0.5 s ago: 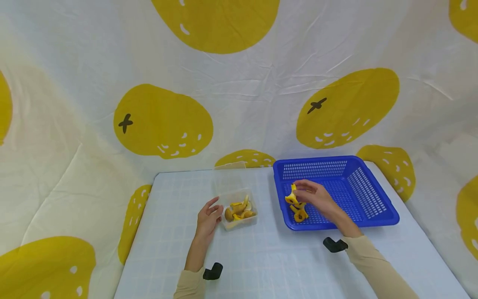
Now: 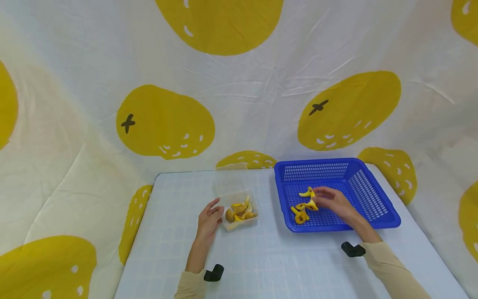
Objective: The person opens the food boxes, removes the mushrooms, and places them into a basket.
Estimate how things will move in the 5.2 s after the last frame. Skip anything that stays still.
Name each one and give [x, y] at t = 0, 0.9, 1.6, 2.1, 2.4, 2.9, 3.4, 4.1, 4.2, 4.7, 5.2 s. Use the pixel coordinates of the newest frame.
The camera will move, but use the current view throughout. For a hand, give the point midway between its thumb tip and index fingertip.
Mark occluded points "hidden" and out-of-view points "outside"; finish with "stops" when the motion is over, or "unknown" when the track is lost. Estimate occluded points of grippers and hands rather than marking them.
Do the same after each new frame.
yellow chanterelle mushroom: [312, 203] [315, 213] [319, 211] stops
brown-capped thick mushroom: [235, 213] [235, 213] [235, 213] [235, 213] [235, 213] [235, 213] [235, 213] [232, 212] [232, 210] [237, 203] [252, 196]
right hand: [314, 196] [312, 208] [297, 195] [278, 189] [265, 190] [247, 197] [235, 209] [233, 214] [233, 212] [238, 206] [254, 197]

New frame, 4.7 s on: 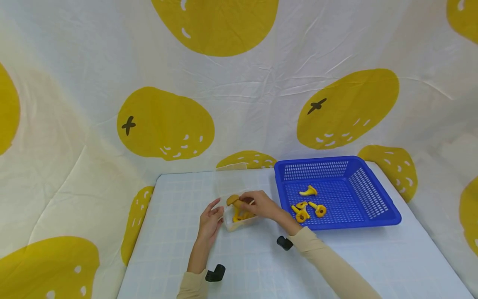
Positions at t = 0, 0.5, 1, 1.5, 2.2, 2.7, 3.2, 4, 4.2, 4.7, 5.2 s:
brown-capped thick mushroom: [237, 203] [252, 195] [269, 188] [291, 185] [318, 190] [324, 198] stops
right hand: [238, 206] [254, 196] [273, 190] [296, 187] [323, 192] [328, 199] [330, 204] [314, 191] [305, 188] [280, 188] [259, 195]

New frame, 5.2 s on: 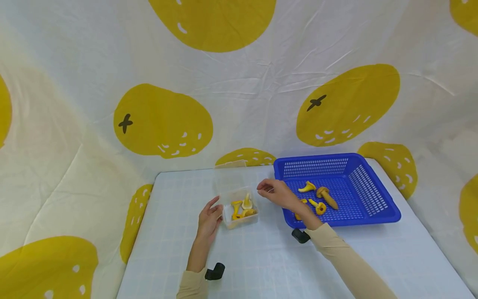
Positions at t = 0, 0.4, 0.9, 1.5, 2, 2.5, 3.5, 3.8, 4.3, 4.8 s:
yellow chanterelle mushroom: [236, 213] [236, 213] [236, 213] [237, 213] [238, 213] [243, 202] [269, 183] [279, 178] [289, 175] [290, 182]
right hand: [258, 193] [242, 201] [232, 212] [230, 219] [234, 213] [242, 202] [272, 185] [283, 179] [294, 176] [294, 182]

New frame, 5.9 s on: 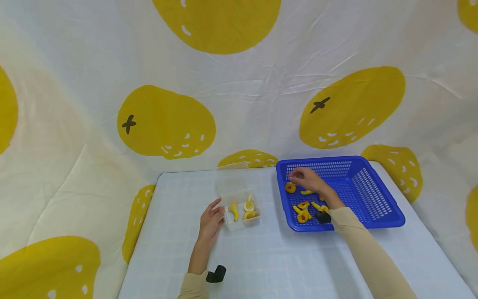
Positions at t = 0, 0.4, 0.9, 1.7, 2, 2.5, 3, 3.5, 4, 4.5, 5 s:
brown-capped thick mushroom: [251, 214] [251, 214] [251, 214] [251, 214] [251, 214] [248, 215] [245, 216] [240, 214] [247, 202] [261, 189] [280, 181]
right hand: [291, 179] [285, 180] [271, 184] [243, 202] [240, 212] [242, 217] [245, 217] [241, 214] [247, 200] [262, 186] [282, 178]

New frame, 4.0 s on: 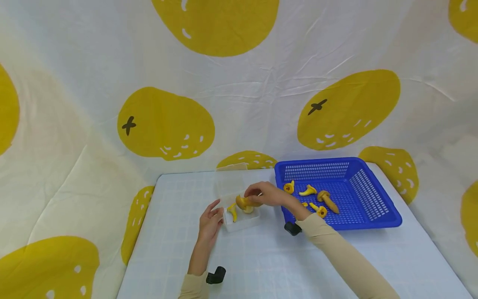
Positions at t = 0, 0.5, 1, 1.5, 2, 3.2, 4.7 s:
brown-capped thick mushroom: [246, 203] [260, 189] [278, 182] [293, 176] [301, 179] [304, 192] [302, 189]
right hand: [246, 200] [261, 186] [281, 178] [298, 174] [305, 176] [300, 184] [244, 193]

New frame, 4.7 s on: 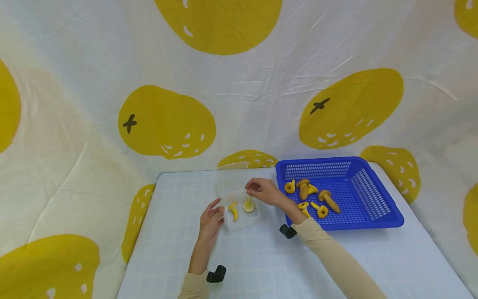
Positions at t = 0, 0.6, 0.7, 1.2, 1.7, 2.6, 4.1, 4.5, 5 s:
yellow chanterelle mushroom: [234, 210] [234, 210] [234, 210] [234, 212] [233, 214] [249, 193] [296, 186] [294, 195] [293, 197]
right hand: [246, 192] [233, 202] [232, 204] [233, 208] [234, 209] [255, 191] [301, 185] [298, 191] [293, 189]

